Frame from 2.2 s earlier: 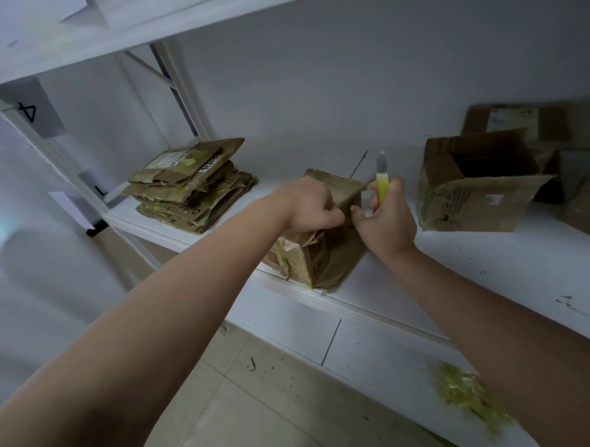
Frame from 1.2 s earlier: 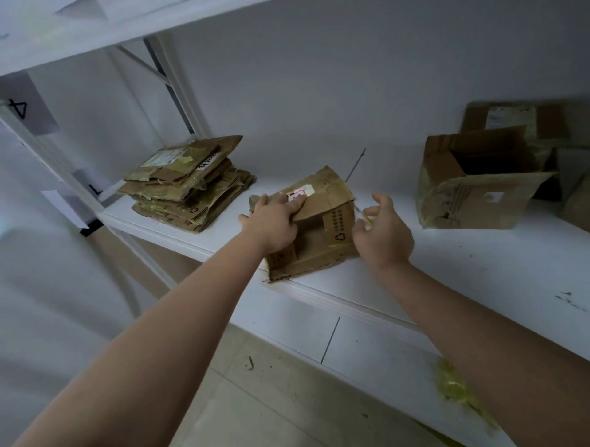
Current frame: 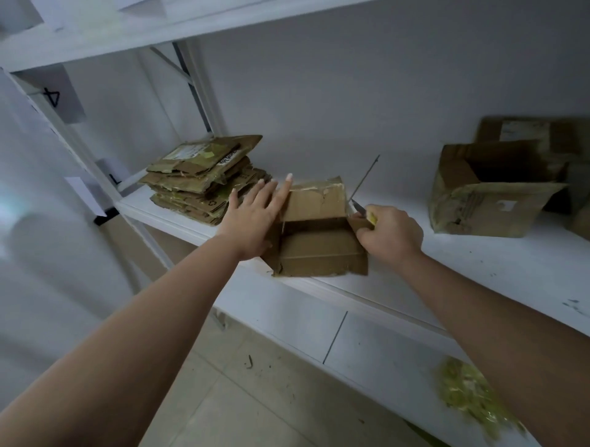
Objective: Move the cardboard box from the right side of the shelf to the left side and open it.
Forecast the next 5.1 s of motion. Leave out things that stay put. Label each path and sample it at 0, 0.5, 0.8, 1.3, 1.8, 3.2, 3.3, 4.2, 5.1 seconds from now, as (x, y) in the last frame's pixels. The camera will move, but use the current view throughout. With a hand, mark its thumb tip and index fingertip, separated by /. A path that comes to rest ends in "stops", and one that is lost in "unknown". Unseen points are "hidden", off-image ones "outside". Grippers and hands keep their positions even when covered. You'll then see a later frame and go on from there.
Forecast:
yellow utility knife: (366, 214) (361, 216) (358, 216) (365, 186) (311, 239) (354, 229) (352, 232) (296, 159) (223, 136)
cardboard box with red-marked label: (315, 229) (303, 239) (301, 237) (307, 236) (299, 249) (303, 245) (303, 245) (267, 168) (212, 159)
left hand: (272, 242)/(288, 175) (265, 269)/(258, 251) (266, 224)/(261, 241) (305, 192)/(300, 171) (296, 242)/(284, 213) (274, 236)/(238, 217) (268, 236)/(231, 223) (228, 172)/(193, 130) (175, 155)/(162, 132)
right hand: (363, 230)/(371, 233) (350, 214)/(355, 228) (349, 213)/(347, 223) (354, 181)/(356, 193) (299, 238)/(302, 209) (345, 226)/(356, 223) (344, 227)/(352, 223) (285, 156)/(300, 145) (226, 147)/(233, 141)

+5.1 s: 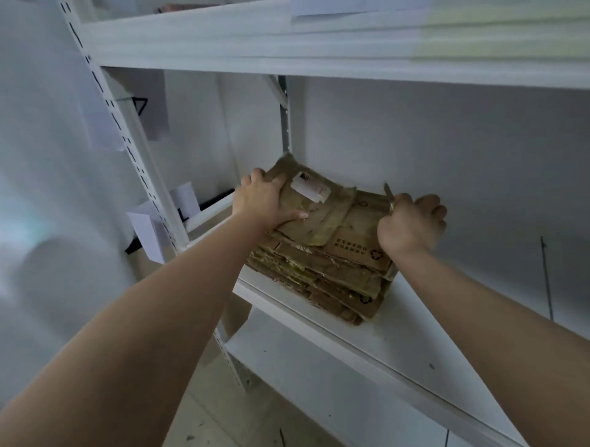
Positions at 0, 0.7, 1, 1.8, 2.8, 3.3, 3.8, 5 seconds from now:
yellow utility knife: (391, 200) (353, 240) (353, 242) (365, 237) (522, 293) outside outside outside
cardboard box with red-marked label: (332, 214) (337, 228) (337, 231) (335, 230) (312, 205) stops
cardboard box with small white sticker: outside outside outside outside outside outside outside (548, 360)
left hand: (308, 213)/(285, 174) (319, 228)/(305, 202) (323, 232)/(304, 205) (324, 231)/(302, 203) (434, 251)/(430, 238) outside outside outside
right hand: (399, 219)/(401, 207) (351, 240)/(354, 214) (351, 242)/(354, 215) (353, 233)/(354, 216) (523, 291)/(526, 305) outside outside outside

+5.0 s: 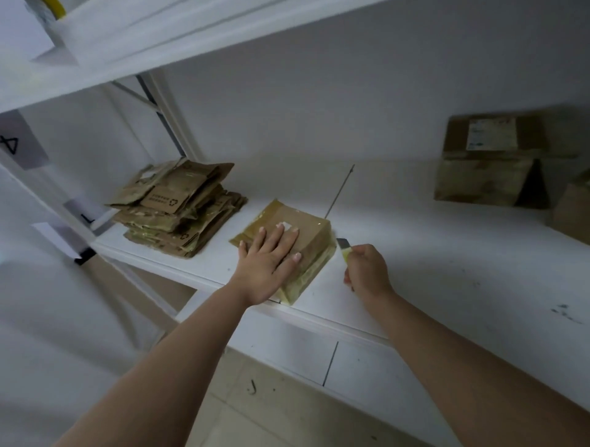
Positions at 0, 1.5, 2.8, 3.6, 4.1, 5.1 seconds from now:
yellow utility knife: (346, 251) (334, 247) (346, 273) (342, 264) (340, 267) (358, 267)
cardboard box with small white sticker: (290, 244) (294, 242) (290, 240) (289, 237) (289, 238) (305, 248)
left hand: (296, 254)/(296, 227) (301, 258)/(309, 237) (300, 256)/(306, 236) (301, 248)/(311, 227) (299, 249)/(312, 228) (259, 265)/(271, 256)
right hand: (352, 257)/(346, 256) (339, 250)/(333, 256) (349, 268)/(346, 273) (344, 272)/(347, 264) (352, 285)/(345, 267) (356, 269)/(358, 271)

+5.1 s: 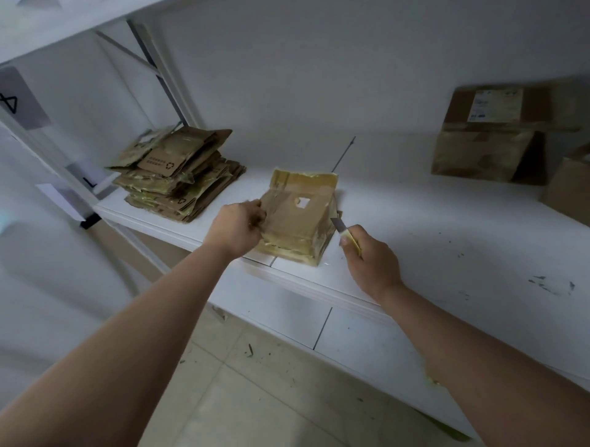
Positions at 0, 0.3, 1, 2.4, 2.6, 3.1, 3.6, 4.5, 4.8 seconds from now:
yellow utility knife: (347, 234) (350, 233) (339, 244) (331, 257) (320, 266) (297, 269) (308, 287) (304, 244) (306, 248)
cardboard box with small white sticker: (299, 217) (305, 215) (302, 212) (287, 214) (287, 213) (286, 213) (288, 221) (287, 213) (287, 211)
left hand: (250, 229)/(263, 221) (289, 237)/(286, 190) (302, 232)/(301, 199) (276, 221)/(286, 204) (276, 220)/(285, 205) (276, 224)/(281, 206) (280, 228)/(282, 203) (272, 255)/(279, 223) (273, 250)/(280, 211)
right hand: (344, 236)/(346, 239) (347, 236)/(350, 240) (341, 249)/(345, 249) (345, 262)/(337, 255) (326, 265)/(310, 255) (298, 264)/(289, 246) (306, 282)/(298, 267) (320, 239)/(311, 226) (313, 241)/(308, 225)

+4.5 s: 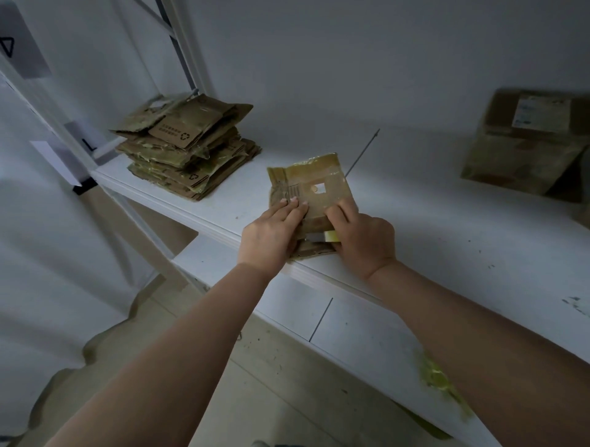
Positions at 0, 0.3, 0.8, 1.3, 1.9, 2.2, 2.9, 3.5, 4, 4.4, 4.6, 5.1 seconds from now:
yellow utility knife: (326, 237) (329, 242) (361, 193) (339, 218) (369, 225) (381, 213) (398, 192) (356, 229) (355, 229) (366, 221) (375, 220) (365, 204)
cardboard box with small white sticker: (312, 203) (313, 201) (314, 208) (313, 192) (316, 207) (312, 211) (344, 223) (333, 225) (333, 230) (336, 229) (338, 227) (322, 210)
left hand: (291, 245)/(302, 212) (294, 241)/(305, 200) (290, 212)/(290, 188) (311, 219)/(296, 192) (277, 243)/(286, 179) (264, 234)/(278, 192) (331, 210)/(332, 208) (345, 232)/(326, 200) (346, 231)/(326, 200) (344, 235)/(324, 197) (344, 240)/(298, 201) (320, 224)/(274, 189)
right hand: (343, 233)/(337, 219) (336, 235)/(335, 218) (342, 190)/(366, 176) (330, 220)/(353, 193) (366, 230)/(373, 191) (365, 220)/(354, 217) (398, 190)/(395, 201) (355, 222)/(351, 199) (351, 222)/(350, 200) (360, 223)/(362, 200) (376, 223)/(380, 207) (370, 218)/(375, 185)

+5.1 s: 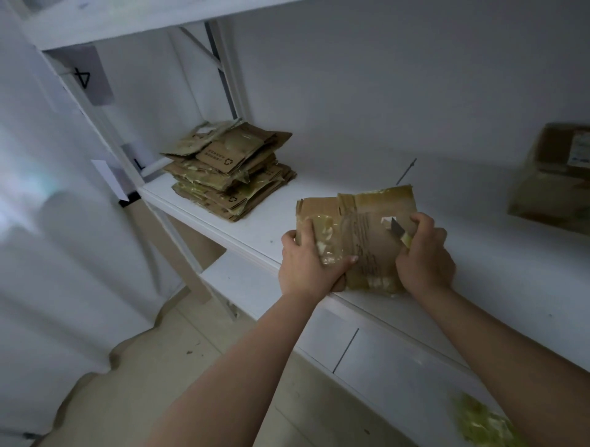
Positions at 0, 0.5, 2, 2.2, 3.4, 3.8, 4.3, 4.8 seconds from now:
yellow utility knife: (404, 237) (292, 152) (244, 168) (246, 169) (337, 185) (552, 222) outside outside
cardboard box with small white sticker: (358, 240) (261, 150) (226, 163) (226, 164) (218, 132) stops
left hand: (357, 256)/(312, 217) (237, 159)/(215, 119) (215, 161)/(222, 144) (215, 166)/(219, 141) (264, 139)/(271, 128) (447, 199)/(453, 183) outside outside
right hand: (409, 252)/(414, 218) (291, 161)/(305, 130) (240, 165)/(249, 145) (240, 165)/(249, 146) (337, 184)/(345, 185) (555, 222)/(560, 219) outside outside

